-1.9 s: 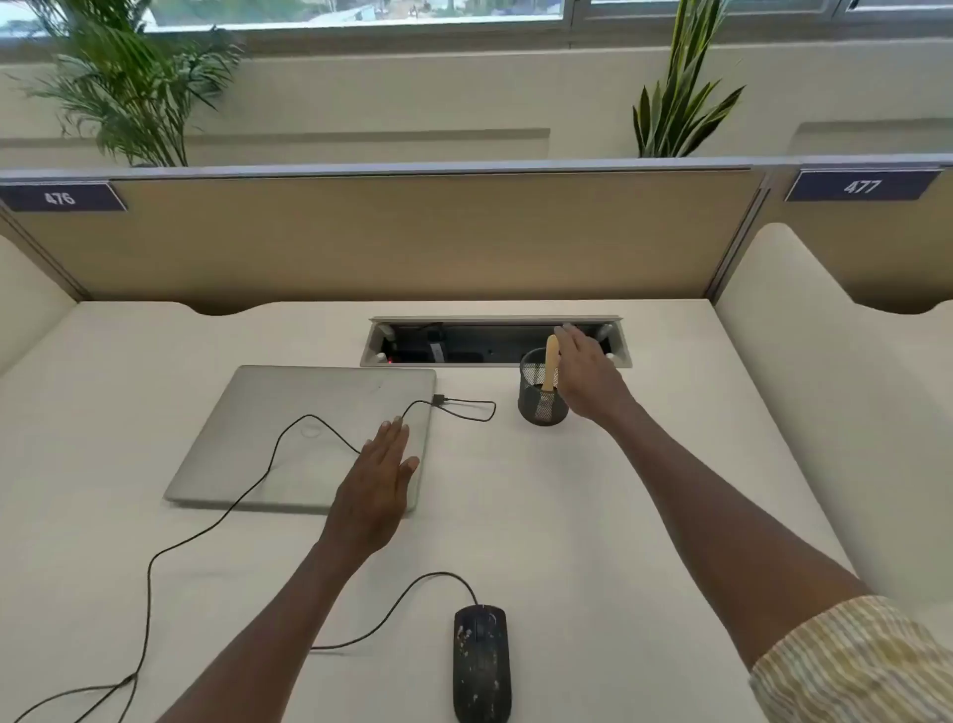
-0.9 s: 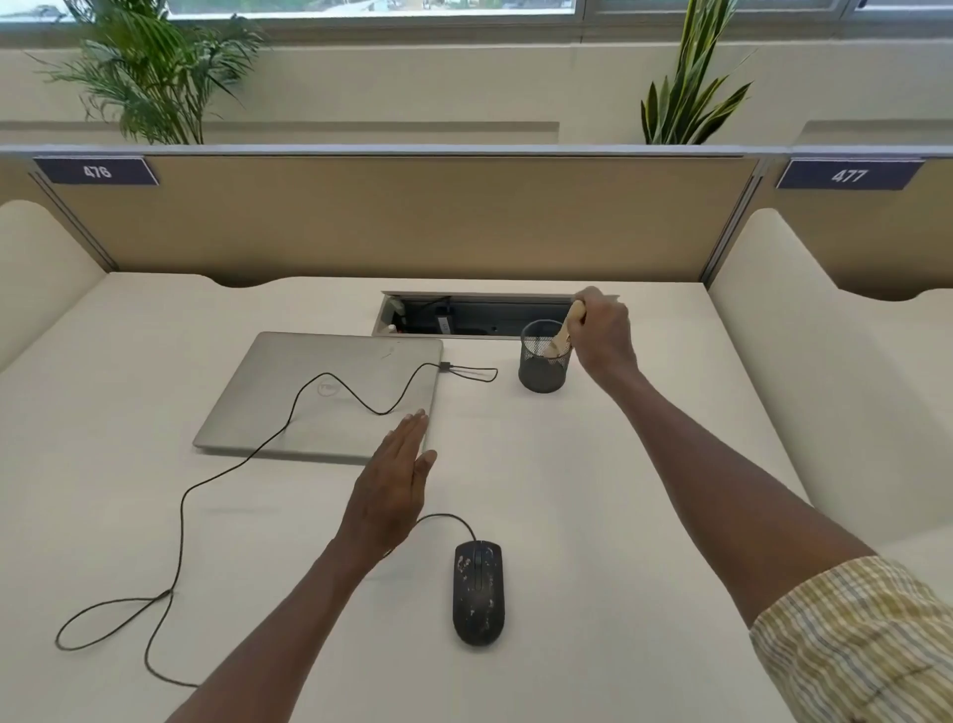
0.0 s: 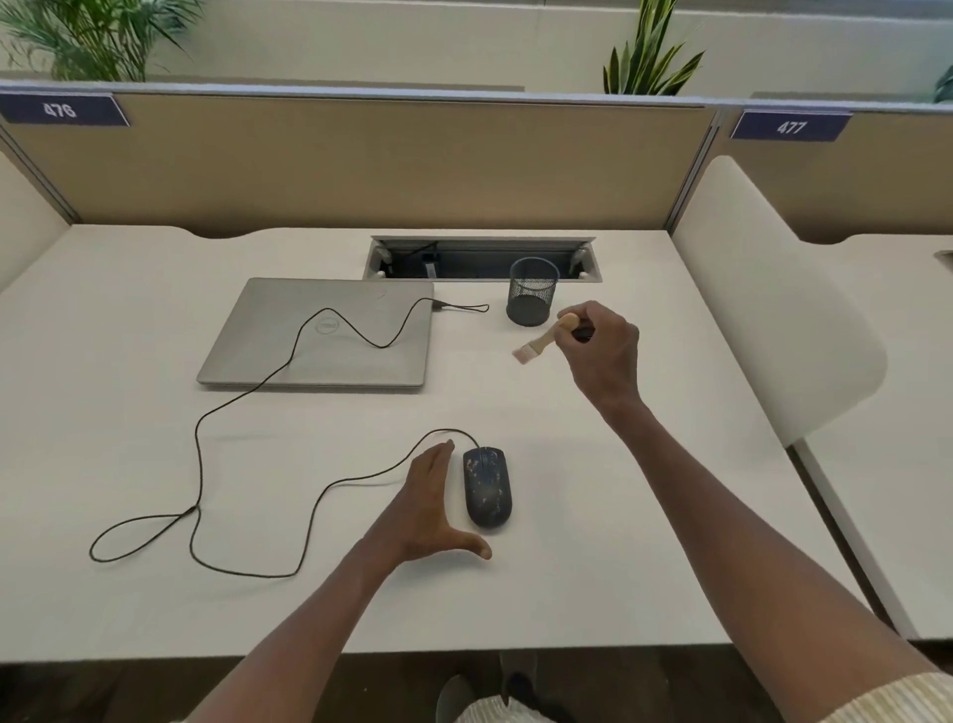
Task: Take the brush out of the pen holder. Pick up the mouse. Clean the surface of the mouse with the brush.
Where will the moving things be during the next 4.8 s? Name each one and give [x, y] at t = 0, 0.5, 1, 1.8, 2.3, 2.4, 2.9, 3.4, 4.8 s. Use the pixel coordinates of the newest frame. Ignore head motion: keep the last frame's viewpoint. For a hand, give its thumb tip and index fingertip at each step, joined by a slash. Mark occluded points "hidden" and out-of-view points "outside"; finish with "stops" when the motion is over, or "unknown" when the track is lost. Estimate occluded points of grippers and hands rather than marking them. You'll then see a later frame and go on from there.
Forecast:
small wooden-handled brush: [546, 338] [553, 374] [551, 393] [565, 425] [588, 508] [595, 544] outside outside outside
dark wired computer mouse: [487, 486] [487, 486] [487, 485] [477, 491] [483, 565] [483, 598] outside outside outside
left hand: [497, 551]/[447, 440] [504, 538]/[458, 440] [505, 538]/[465, 443] [490, 549]/[466, 460] [499, 656]/[465, 518] [500, 701]/[466, 554] outside outside outside
right hand: [565, 328]/[563, 324] [574, 367]/[572, 360] [574, 387]/[571, 380] [586, 415]/[581, 409] [624, 481]/[625, 459] [626, 520]/[637, 487] outside/[598, 703] outside outside

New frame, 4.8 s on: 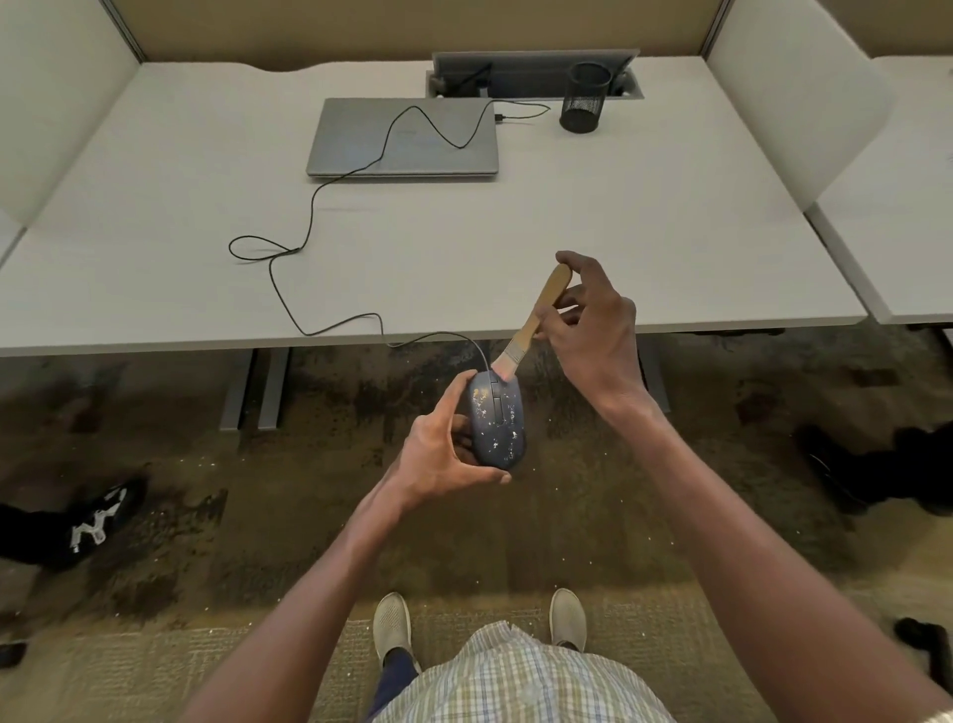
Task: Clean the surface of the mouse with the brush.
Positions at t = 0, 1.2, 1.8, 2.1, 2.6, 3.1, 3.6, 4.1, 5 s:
small wooden-handled brush: [533, 321] [557, 321] [556, 324] [543, 336] [555, 326] [561, 322] [541, 337] [551, 332] [546, 352]
dark wired computer mouse: [496, 419] [495, 406] [496, 400] [498, 400] [494, 397] [495, 391] [495, 382] stops
left hand: [508, 475]/[472, 368] [514, 463]/[466, 356] [515, 457]/[461, 349] [519, 455]/[461, 348] [516, 454]/[458, 347] [516, 446]/[459, 340] stops
right hand: [539, 303]/[562, 255] [563, 302]/[599, 247] [565, 305]/[601, 247] [549, 317]/[582, 257] [561, 312]/[594, 251] [567, 307]/[600, 252] [548, 320]/[579, 273] [558, 316]/[592, 267] [550, 339]/[583, 288]

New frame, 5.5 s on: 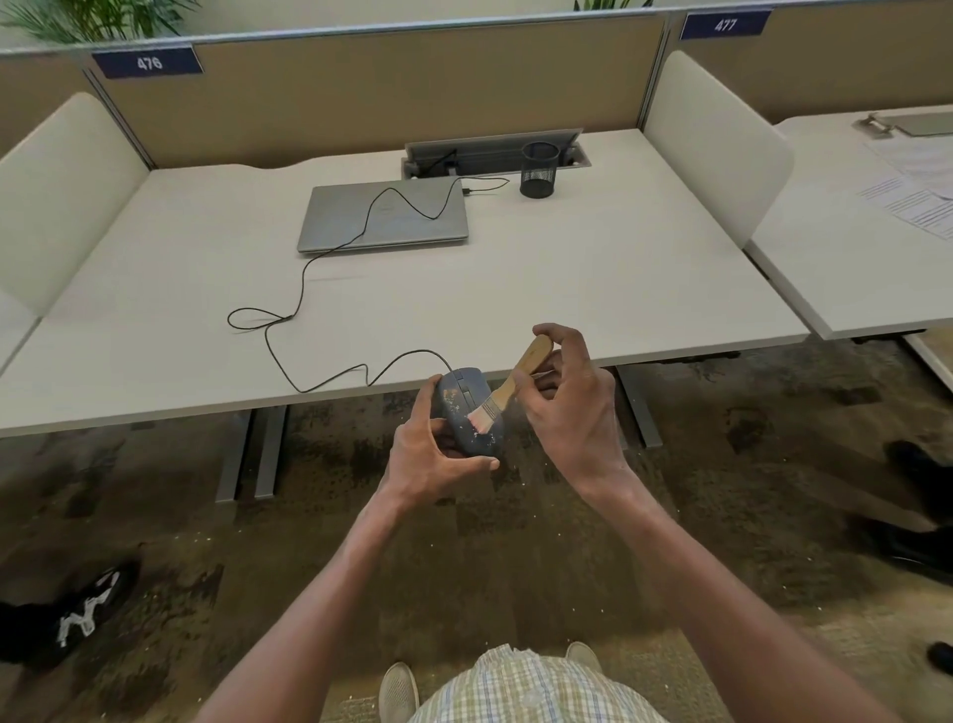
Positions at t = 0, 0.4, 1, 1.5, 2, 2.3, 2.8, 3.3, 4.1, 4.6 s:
small wooden-handled brush: [511, 383] [530, 372] [514, 386] [512, 399] [521, 392] [523, 378] [505, 387] [485, 341] [469, 370] [498, 372]
dark wired computer mouse: [471, 413] [469, 409] [463, 404] [457, 402] [456, 404] [457, 409] [457, 412] [454, 420] [429, 391] [424, 387]
left hand: [498, 465]/[438, 375] [499, 460]/[439, 372] [494, 455]/[434, 369] [488, 451]/[430, 369] [487, 454]/[426, 370] [483, 459]/[425, 371] [484, 467]/[424, 370] [476, 477]/[424, 371] [457, 443]/[396, 354] [453, 441]/[391, 350]
right hand: [513, 372]/[540, 327] [535, 361]/[560, 319] [517, 375]/[544, 333] [515, 391]/[541, 352] [528, 384]/[549, 347] [532, 376]/[548, 350] [534, 379]/[514, 356] [507, 337]/[498, 324] [504, 367]/[478, 357] [535, 373]/[510, 358]

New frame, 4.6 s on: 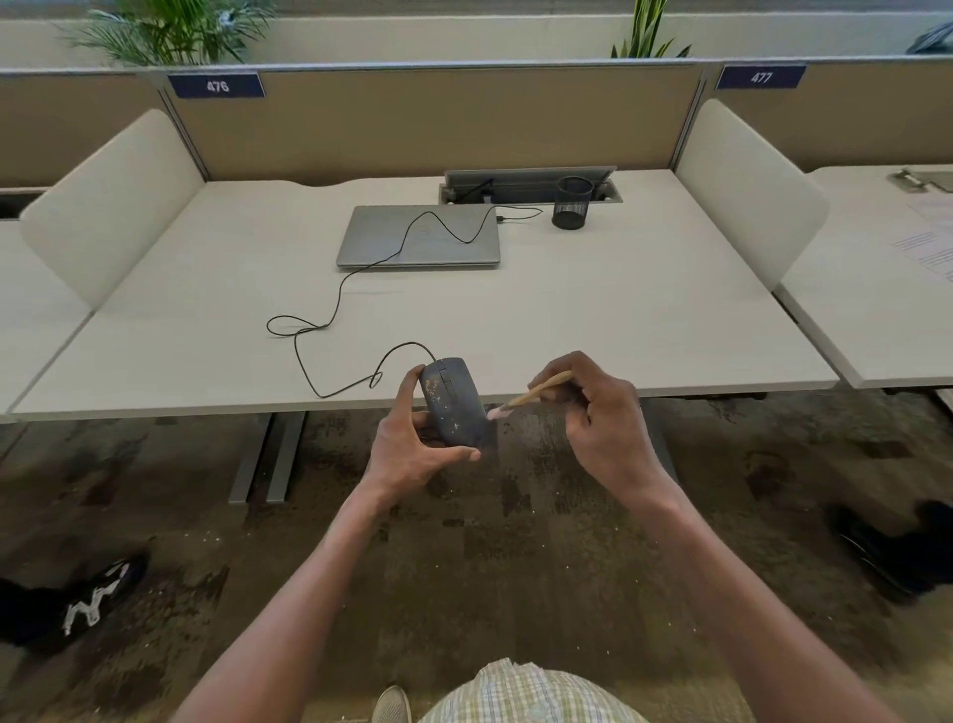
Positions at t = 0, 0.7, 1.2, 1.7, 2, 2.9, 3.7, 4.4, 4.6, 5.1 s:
small wooden-handled brush: [530, 394] [532, 406] [534, 368] [506, 388] [502, 415] [506, 376] [519, 364] [530, 370] [539, 368] [547, 371]
dark wired computer mouse: [454, 402] [461, 410] [472, 428] [467, 417] [453, 403] [476, 419] [487, 431] [504, 437] [505, 424] [500, 418]
left hand: [478, 458]/[425, 365] [486, 469]/[435, 370] [487, 490]/[450, 381] [486, 473]/[442, 374] [480, 454]/[425, 365] [491, 478]/[460, 373] [497, 494]/[465, 381] [506, 502]/[484, 382] [506, 489]/[488, 392] [524, 470]/[476, 405]
right hand: [566, 397]/[543, 381] [574, 409]/[542, 394] [570, 373]/[551, 357] [539, 389]/[515, 381] [538, 419]/[506, 411] [526, 369]/[512, 358] [537, 360]/[525, 350] [523, 379]/[520, 380] [534, 376]/[528, 377] [539, 379]/[533, 374]

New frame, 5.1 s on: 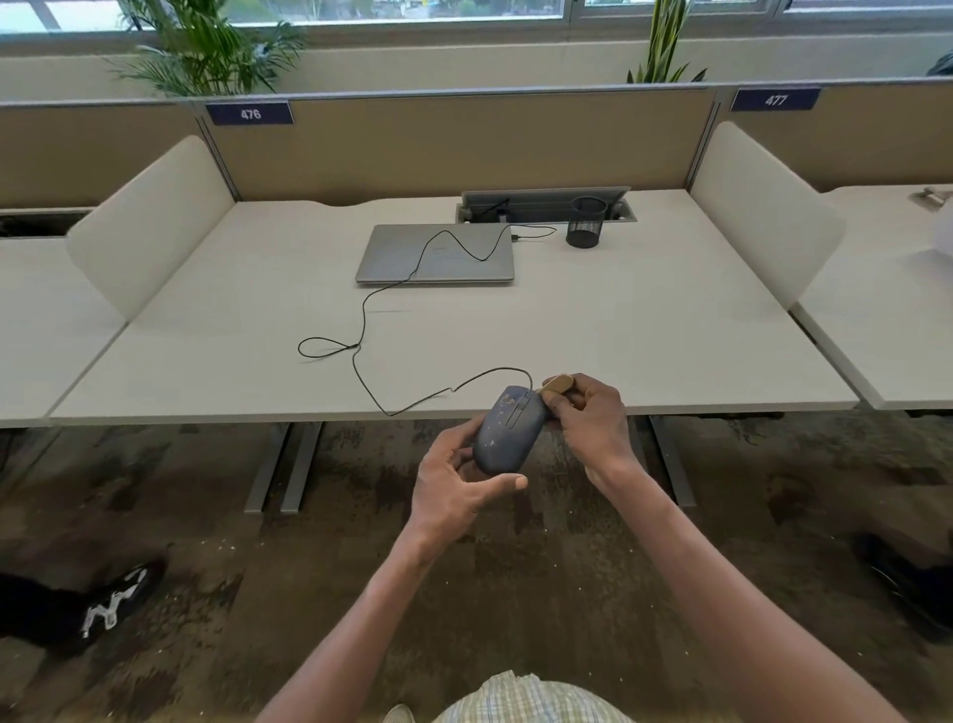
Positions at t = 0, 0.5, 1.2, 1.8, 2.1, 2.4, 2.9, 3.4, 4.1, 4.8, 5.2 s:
small wooden-handled brush: [557, 386] [558, 389] [567, 394] [539, 405] [490, 436] [470, 427] [474, 412] [500, 417] [505, 397] [512, 392] [515, 406]
dark wired computer mouse: [509, 431] [504, 422] [506, 430] [513, 454] [508, 461] [510, 466] [516, 463] [517, 463] [521, 471] [517, 479] [514, 473]
left hand: [531, 483]/[486, 418] [516, 461]/[469, 415] [510, 471]/[473, 421] [515, 487]/[483, 436] [518, 489]/[488, 443] [516, 492]/[492, 464] [517, 497]/[491, 467] [512, 498]/[482, 443] [515, 507]/[488, 449] [509, 518]/[480, 458] [506, 510]/[474, 450]
right hand: [549, 393]/[543, 389] [551, 394]/[544, 390] [577, 385]/[574, 380] [550, 387]/[549, 348] [493, 420]/[473, 385] [470, 405]/[453, 378] [475, 387]/[464, 359] [507, 392]/[496, 368] [515, 368]/[508, 346] [522, 368]/[515, 339] [527, 383]/[513, 357]

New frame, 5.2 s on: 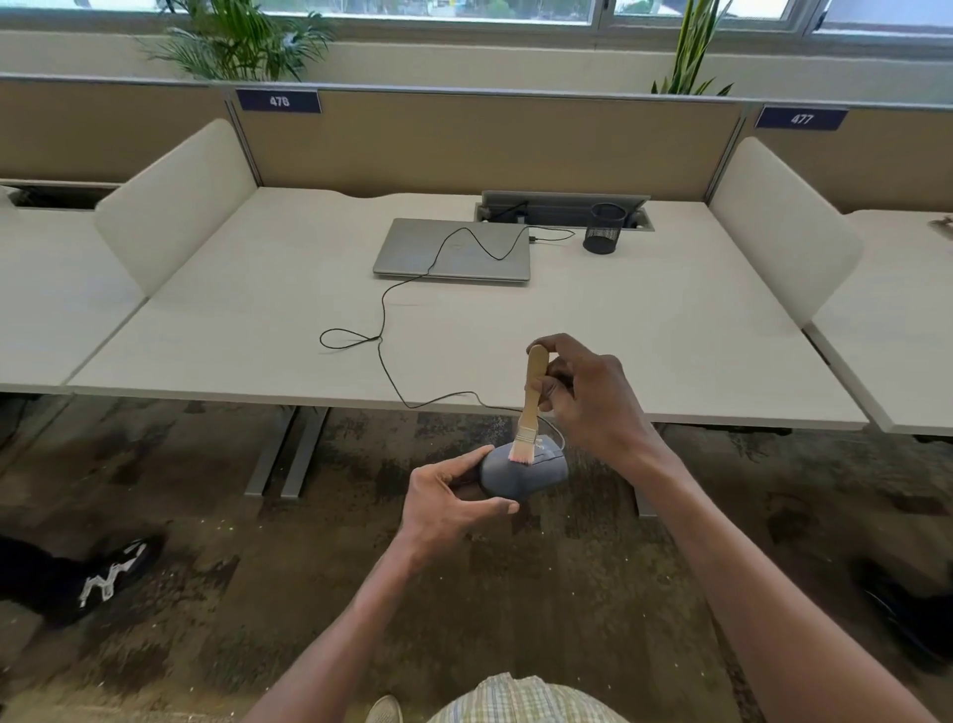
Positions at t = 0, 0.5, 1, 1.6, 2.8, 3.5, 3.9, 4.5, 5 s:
small wooden-handled brush: [532, 401] [533, 395] [523, 391] [528, 388] [542, 388] [563, 386] [543, 401] [561, 402] [581, 401]
left hand: [515, 503]/[486, 443] [511, 503]/[485, 443] [511, 503]/[491, 442] [507, 510]/[488, 449] [499, 511]/[478, 450] [494, 516]/[470, 453] stops
right hand: [544, 379]/[533, 353] [548, 371]/[533, 350] [532, 363]/[525, 325] [539, 361]/[527, 338] [557, 366]/[553, 343] [577, 369]/[574, 338] [554, 379]/[558, 349] [576, 382]/[578, 357] [598, 381]/[592, 357]

